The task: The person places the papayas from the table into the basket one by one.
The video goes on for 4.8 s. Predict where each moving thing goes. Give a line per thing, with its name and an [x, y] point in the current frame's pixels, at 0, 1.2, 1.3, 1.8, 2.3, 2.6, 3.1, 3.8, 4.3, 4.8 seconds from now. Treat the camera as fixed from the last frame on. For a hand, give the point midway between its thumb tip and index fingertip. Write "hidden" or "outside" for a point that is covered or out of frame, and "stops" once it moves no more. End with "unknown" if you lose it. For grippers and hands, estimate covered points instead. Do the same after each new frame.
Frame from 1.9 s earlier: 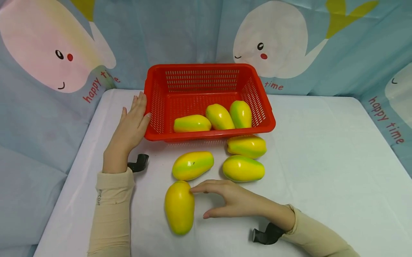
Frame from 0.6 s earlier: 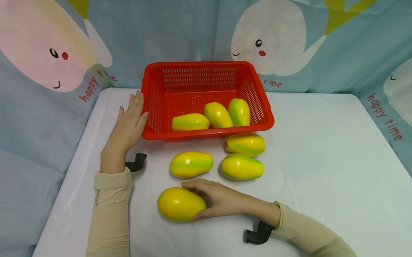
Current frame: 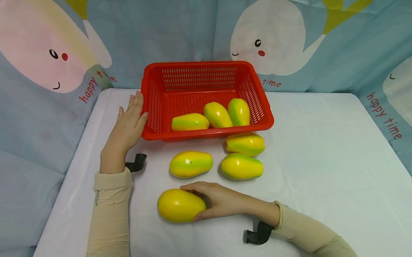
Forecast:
yellow papaya: [182, 206] [184, 198] [184, 197] [187, 187] [183, 159] [180, 141] [170, 113] [167, 108] [165, 113] [166, 113]
right hand: [183, 206] [185, 198] [186, 197] [190, 187] [189, 162] [184, 144] [172, 116] [166, 105] [164, 113] [166, 112]

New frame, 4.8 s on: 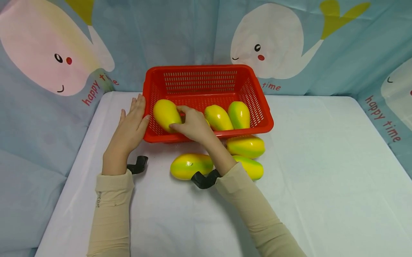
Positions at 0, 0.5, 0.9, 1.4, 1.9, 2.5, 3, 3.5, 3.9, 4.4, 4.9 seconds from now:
yellow-green papaya: [247, 168] [247, 168] [247, 168] [247, 168] [247, 168] [247, 168] [247, 168] [247, 168] [239, 169] [239, 171] [238, 174]
right hand: [168, 115] [168, 113] [181, 115] [201, 127] [216, 139] [233, 149] [235, 155] [237, 162] [233, 171] [232, 175] [231, 178]

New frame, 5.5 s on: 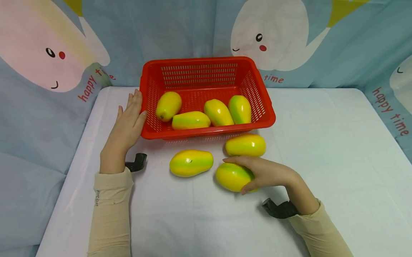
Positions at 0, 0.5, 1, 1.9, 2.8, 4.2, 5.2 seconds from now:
yellow-green papaya: [236, 177] [234, 180] [231, 185] [238, 165] [219, 126] [194, 95] [196, 96]
right hand: [229, 177] [226, 181] [222, 188] [230, 168] [209, 129] [187, 94] [193, 93]

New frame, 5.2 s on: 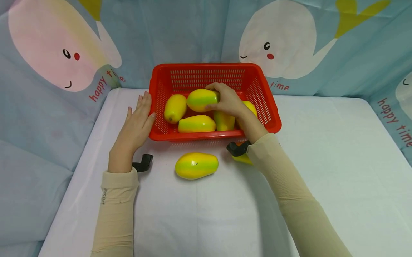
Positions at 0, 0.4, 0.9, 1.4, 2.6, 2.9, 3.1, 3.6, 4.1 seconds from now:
right hand: [201, 97] [202, 94] [211, 94] [228, 116] [260, 142] [266, 142] [269, 142] [268, 147] [260, 152]

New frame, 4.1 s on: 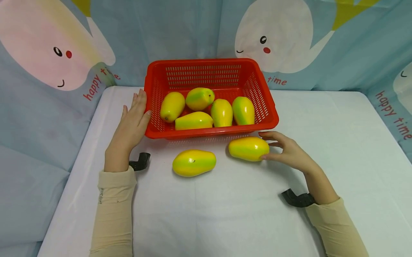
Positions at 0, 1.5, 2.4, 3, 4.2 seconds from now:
yellow-green papaya: [248, 148] [255, 148] [286, 135] [298, 124] [277, 88]
right hand: [258, 147] [252, 149] [284, 134] [296, 122] [276, 86]

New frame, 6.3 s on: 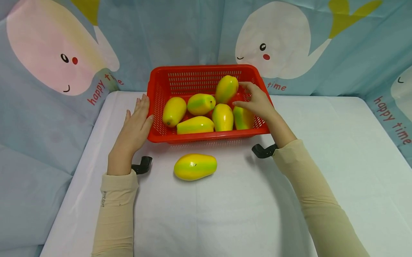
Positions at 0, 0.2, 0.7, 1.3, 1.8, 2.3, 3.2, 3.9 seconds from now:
right hand: [232, 92] [233, 92] [233, 92] [229, 101] [222, 123] [203, 148] [187, 167] [187, 173]

